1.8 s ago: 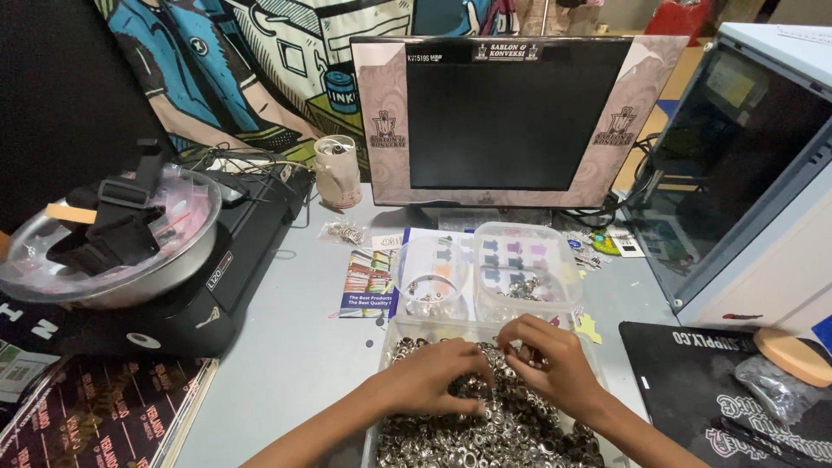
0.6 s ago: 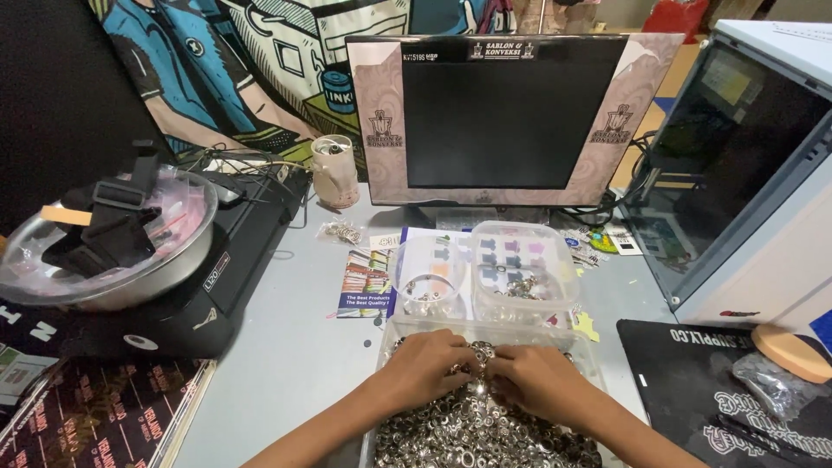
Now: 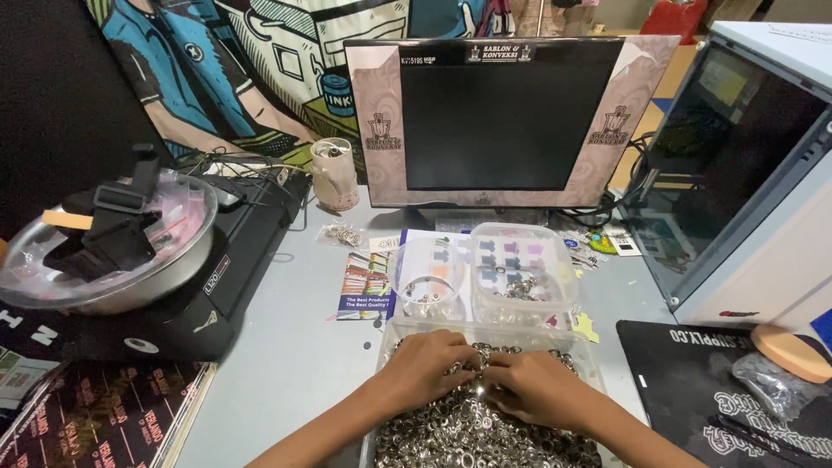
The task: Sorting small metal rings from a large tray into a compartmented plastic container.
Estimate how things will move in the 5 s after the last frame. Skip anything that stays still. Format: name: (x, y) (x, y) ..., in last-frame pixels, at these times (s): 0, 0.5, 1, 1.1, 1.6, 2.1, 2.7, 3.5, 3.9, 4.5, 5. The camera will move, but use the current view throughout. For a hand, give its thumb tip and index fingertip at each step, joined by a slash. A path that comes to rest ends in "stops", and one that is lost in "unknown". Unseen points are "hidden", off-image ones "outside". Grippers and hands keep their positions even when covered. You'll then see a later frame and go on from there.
left hand: (469, 379)/(473, 367) (474, 385)/(475, 362) (482, 370)/(479, 360) (481, 370)/(480, 361) (476, 360)/(474, 357) (422, 286)/(417, 277) (474, 374)/(481, 361) (471, 382)/(480, 363) (477, 377)/(481, 349) (479, 377)/(477, 359) (477, 363)/(477, 355)
right hand: (492, 398)/(490, 392) (487, 379)/(470, 366) (486, 369)/(488, 364) (482, 373)/(486, 364) (491, 367)/(485, 355) (475, 412)/(469, 392) (490, 383)/(491, 377) (493, 391)/(487, 379) (487, 372)/(483, 365) (482, 375)/(482, 366) (491, 371)/(481, 364)

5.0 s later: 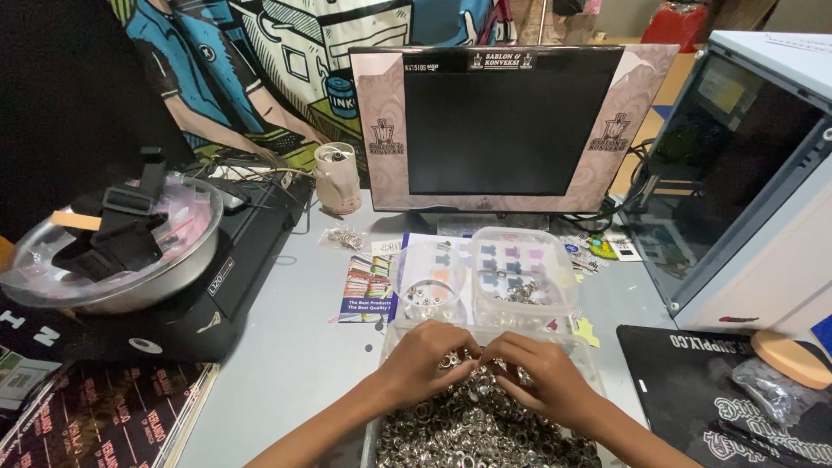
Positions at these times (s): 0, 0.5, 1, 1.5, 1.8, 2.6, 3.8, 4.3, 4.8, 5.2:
left hand: (478, 366)/(478, 358) (471, 361)/(472, 356) (421, 288)/(422, 283) (473, 366)/(481, 351) (475, 372)/(479, 360) (475, 368)/(476, 358) (480, 374)/(479, 358) (478, 369)/(483, 348) (478, 366)/(484, 348) (477, 360)/(478, 347)
right hand: (492, 373)/(482, 367) (495, 370)/(484, 359) (478, 442)/(470, 406) (495, 391)/(488, 386) (487, 379)/(480, 369) (488, 375)/(482, 362) (480, 381)/(475, 365) (488, 372)/(480, 353) (483, 368)/(484, 360) (496, 349)/(499, 351)

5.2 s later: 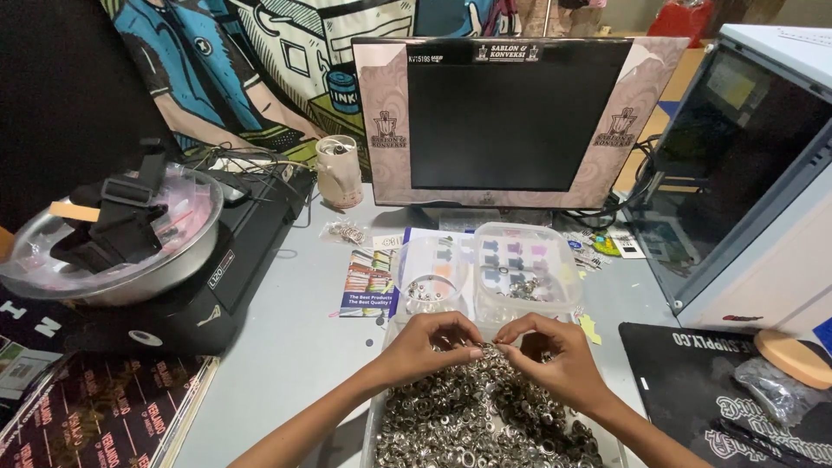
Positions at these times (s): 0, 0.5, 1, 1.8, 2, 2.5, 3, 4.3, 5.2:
left hand: (480, 356)/(481, 343) (483, 359)/(485, 352) (451, 310)/(451, 305) (476, 379)/(485, 371) (472, 388)/(484, 380) (473, 403)/(480, 380) (475, 370)/(485, 363) (470, 342)/(473, 333) (443, 299)/(446, 286)
right hand: (499, 346)/(502, 347) (489, 366)/(486, 356) (488, 368)/(487, 367) (524, 425)/(510, 427) (511, 375)/(511, 370) (479, 399)/(484, 391) (476, 401)/(475, 401) (496, 364)/(487, 358) (496, 389)/(485, 374)

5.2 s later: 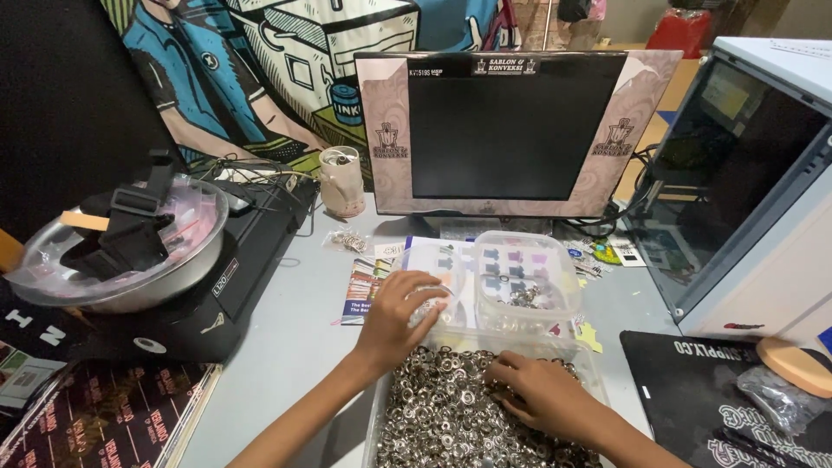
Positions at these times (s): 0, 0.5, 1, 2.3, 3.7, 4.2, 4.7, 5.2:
left hand: (444, 307)/(447, 294) (483, 373)/(490, 365) (482, 381)/(491, 368) (481, 367)/(481, 357) (483, 464)/(450, 375) (456, 444)/(453, 417) (496, 417)/(502, 355) (472, 370)/(484, 367)
right hand: (497, 397)/(487, 382) (478, 430)/(485, 423) (486, 411)/(475, 411) (493, 382)/(481, 376) (513, 418)/(502, 385) (500, 453)/(502, 424) (489, 380)/(480, 371) (496, 358)/(487, 351)

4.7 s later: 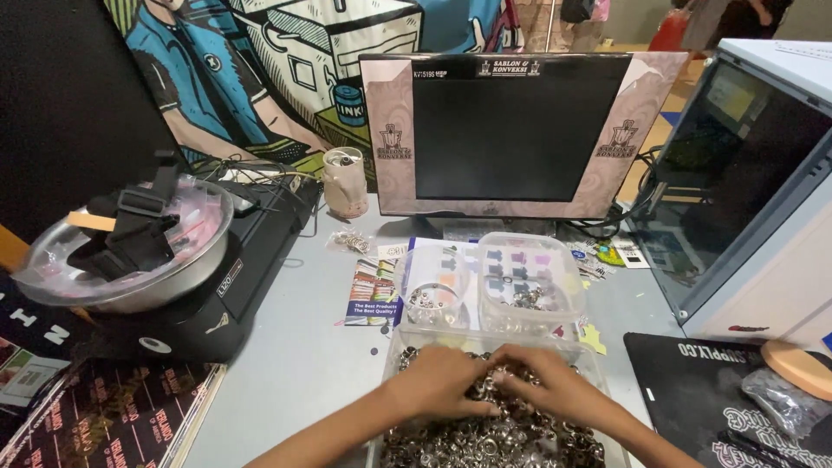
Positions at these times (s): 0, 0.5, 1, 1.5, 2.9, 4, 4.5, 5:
left hand: (501, 418)/(507, 356) (477, 371)/(489, 368) (493, 368)/(491, 356) (492, 363)/(493, 351) (438, 290)/(422, 274) (482, 349)/(483, 342) (441, 303)/(448, 292) (487, 375)/(498, 352)
right hand: (494, 381)/(485, 372) (501, 358)/(491, 351) (498, 368)/(496, 360) (496, 366)/(495, 361) (489, 397)/(487, 398) (491, 374)/(483, 359) (496, 402)/(489, 399) (501, 388)/(488, 375)

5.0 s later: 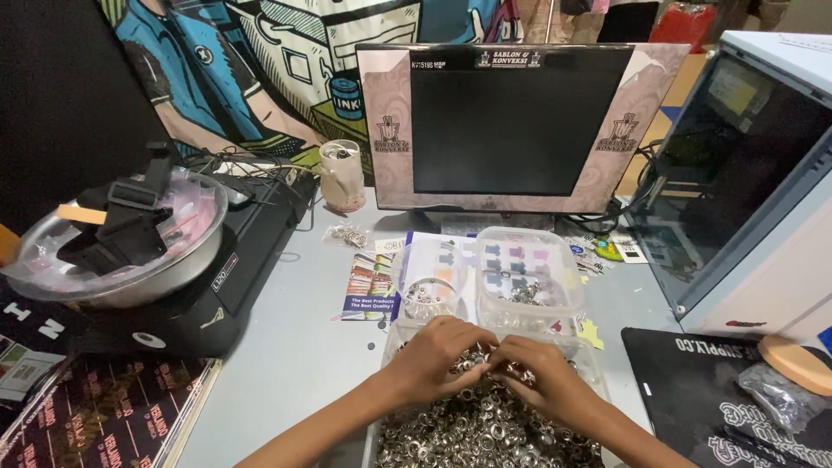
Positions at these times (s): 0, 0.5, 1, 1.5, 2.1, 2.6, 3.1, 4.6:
round clear plastic cup: (433, 287) (433, 287) (433, 287) (433, 287) (423, 281) (450, 287) (492, 343) (516, 384)
left hand: (486, 370)/(497, 347) (487, 370)/(494, 343) (484, 370)/(492, 347) (490, 361)/(488, 345) (387, 268)/(401, 239) (414, 294)/(440, 247) (436, 344)/(488, 292) (476, 367)/(530, 340)
right hand: (500, 383)/(487, 371) (495, 369)/(487, 356) (498, 366)/(490, 358) (494, 371)/(486, 357) (486, 388)/(481, 386) (481, 422)/(481, 425) (537, 377)/(532, 362) (543, 398)/(514, 392)

